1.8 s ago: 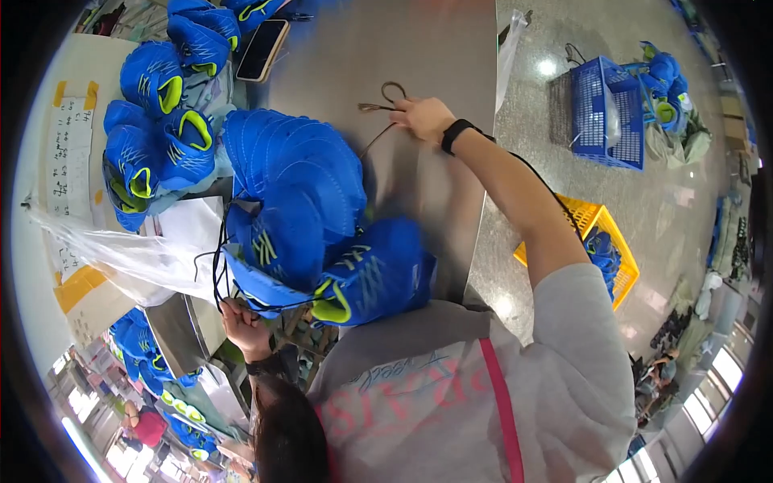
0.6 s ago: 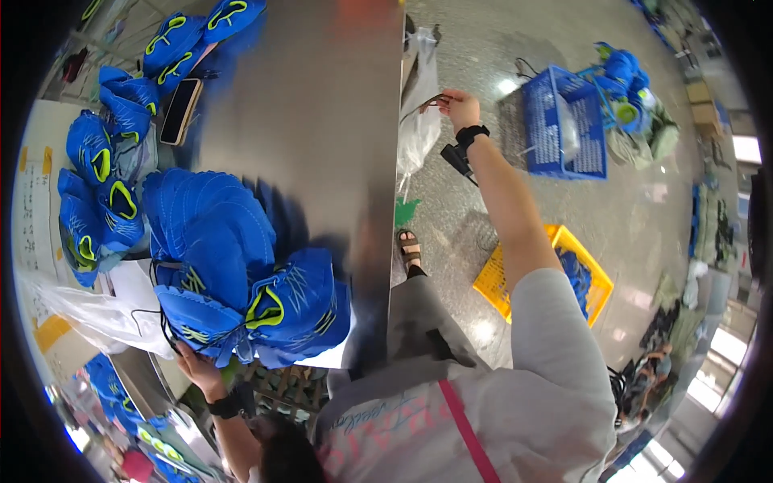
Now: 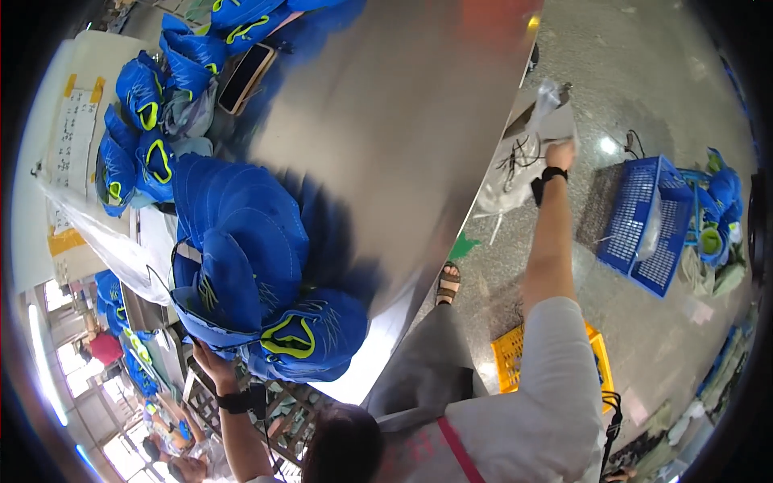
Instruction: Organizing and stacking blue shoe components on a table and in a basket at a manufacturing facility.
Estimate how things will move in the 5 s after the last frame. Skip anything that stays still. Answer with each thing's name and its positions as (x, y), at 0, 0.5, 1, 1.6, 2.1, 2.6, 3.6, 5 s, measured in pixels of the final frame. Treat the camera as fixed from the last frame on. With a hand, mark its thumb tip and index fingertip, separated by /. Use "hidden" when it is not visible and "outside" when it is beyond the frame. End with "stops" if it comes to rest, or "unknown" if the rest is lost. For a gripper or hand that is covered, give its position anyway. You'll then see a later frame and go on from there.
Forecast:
bundle of blue shoe uppers: (254, 272) (232, 319) outside outside outside outside outside (182, 444)
black cord: (196, 315) (231, 330) outside outside outside outside hidden (170, 436)
left hand: (197, 337)/(201, 326) (185, 330)/(198, 326) outside outside outside outside outside (173, 437)/(177, 437)
right hand: (553, 140)/(563, 134) (530, 200)/(530, 198) (355, 349)/(349, 346) outside outside outside outside (169, 439)/(172, 441)

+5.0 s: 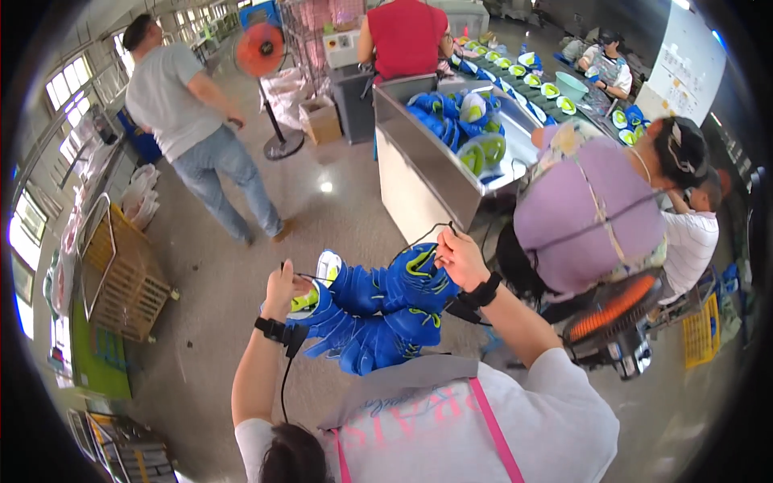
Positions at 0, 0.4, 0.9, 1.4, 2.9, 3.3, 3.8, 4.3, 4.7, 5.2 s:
bundle of blue shoe uppers: (377, 308) (420, 75) (463, 108) (469, 125) (458, 128) stops
black cord: (429, 233) (509, 64) hidden hidden (320, 445) (371, 465) (485, 470) outside outside (621, 469)
left hand: (287, 262)/(302, 280) (334, 15)/(348, 25) (460, 61)/(459, 70) (475, 88)/(475, 91) (329, 373)/(339, 385) (375, 424)/(377, 421) outside outside outside (641, 447)/(636, 442)
right hand: (447, 227)/(443, 245) (544, 77)/(532, 79) (513, 137)/(513, 147) (503, 172)/(500, 181) outside outside outside outside outside (624, 468)/(620, 469)

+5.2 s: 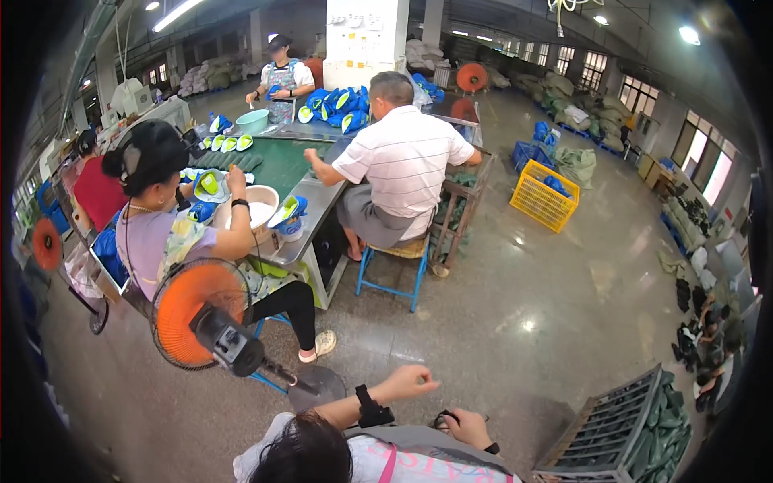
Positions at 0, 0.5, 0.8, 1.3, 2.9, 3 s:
black cord: (446, 419) (535, 329) (544, 285) (543, 209) (522, 141) (520, 139)
left hand: (435, 385)/(428, 383) (528, 332)/(530, 334) (539, 297)/(536, 293) (544, 218)/(542, 221) (525, 139)/(525, 142) (521, 136)/(521, 140)
right hand: (445, 418)/(450, 419) (535, 331)/(536, 323) (553, 282)/(551, 279) (551, 199)/(549, 196) (525, 140)/(524, 140) (524, 139)/(523, 140)

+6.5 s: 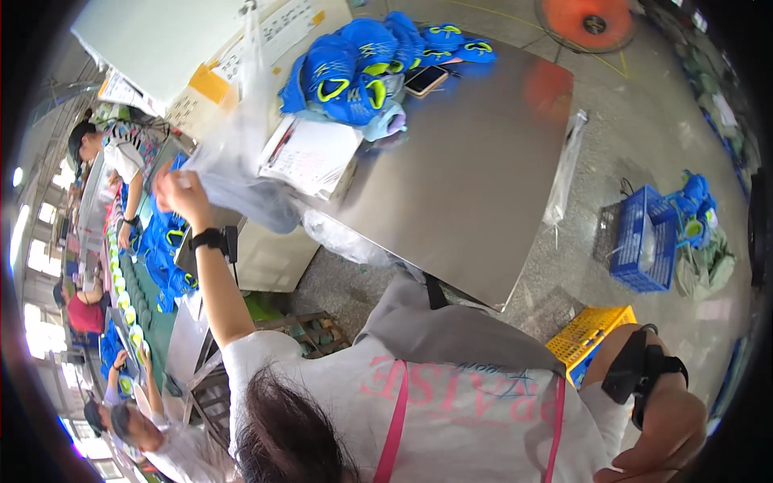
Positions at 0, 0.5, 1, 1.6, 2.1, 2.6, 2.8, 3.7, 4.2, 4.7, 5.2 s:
bundle of blue shoe uppers: hidden hidden hidden (610, 374) (610, 374) (610, 374) (610, 374) (626, 370) (632, 376) (609, 354) (580, 215)
left hand: (189, 174)/(182, 169) (499, 193)/(507, 187) (508, 243)/(516, 221) (531, 280)/(532, 271) (594, 317)/(593, 313) (569, 341)/(564, 334) (572, 385)/(569, 378) (553, 422)/(567, 402) (610, 391)/(603, 381) (635, 387)/(626, 363) (588, 351)/(589, 292)

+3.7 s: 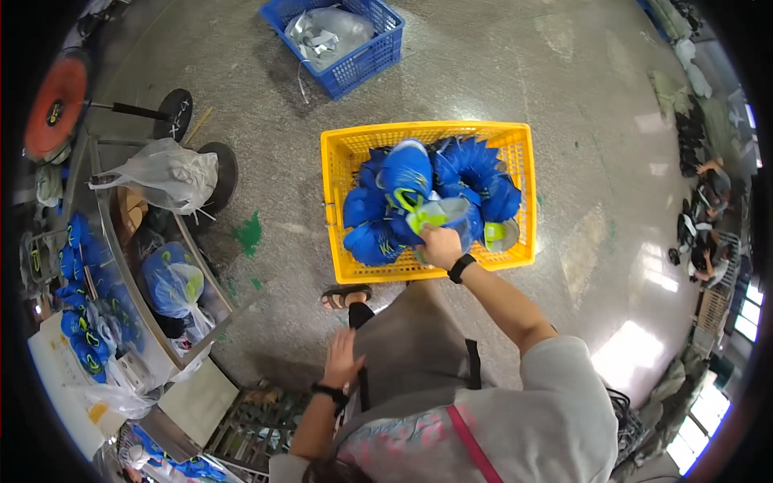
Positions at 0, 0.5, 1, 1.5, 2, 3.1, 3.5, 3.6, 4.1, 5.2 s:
bundle of blue shoe uppers: (413, 199) (328, 283) (219, 344) (100, 347) (116, 343) (115, 343) (130, 329) (128, 329) (132, 326) (124, 325)
left hand: (363, 360)/(352, 332) (295, 350)/(291, 334) (178, 427)/(176, 395) (119, 453)/(108, 432) (162, 376)/(158, 377) (127, 376)/(123, 376) (121, 340)/(120, 346) (127, 354)/(129, 359) (131, 346)/(134, 347) (121, 337)/(123, 339)
right hand: (419, 249)/(425, 239) (335, 387)/(313, 380) (337, 309)/(336, 319) (110, 290)/(112, 295) (129, 308)/(102, 299) (93, 318)/(89, 328) (104, 307)/(97, 306) (95, 299)/(92, 293) (108, 304)/(110, 304) (102, 316)/(103, 309)

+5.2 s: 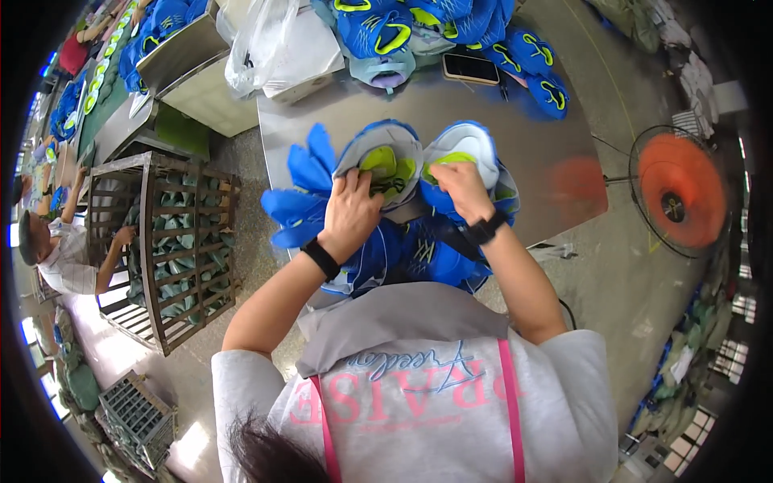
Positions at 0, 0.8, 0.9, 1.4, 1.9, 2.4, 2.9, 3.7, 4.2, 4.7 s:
left hand: (379, 206)/(373, 199) (390, 179)/(391, 159) (389, 176)/(387, 156) (402, 175)/(395, 171) (386, 149)/(376, 149) (351, 73)/(357, 79) (372, 72)/(367, 73) (381, 156)/(376, 136) (335, 97)/(341, 96) (426, 275)/(418, 232)
right hand: (429, 174)/(439, 190) (432, 170)/(441, 155) (423, 174)/(429, 156) (416, 153)/(411, 149) (504, 99)/(498, 115) (501, 102)/(490, 109) (481, 106)/(474, 113) (388, 58)/(387, 83) (425, 262)/(414, 216) (442, 275)/(464, 233)

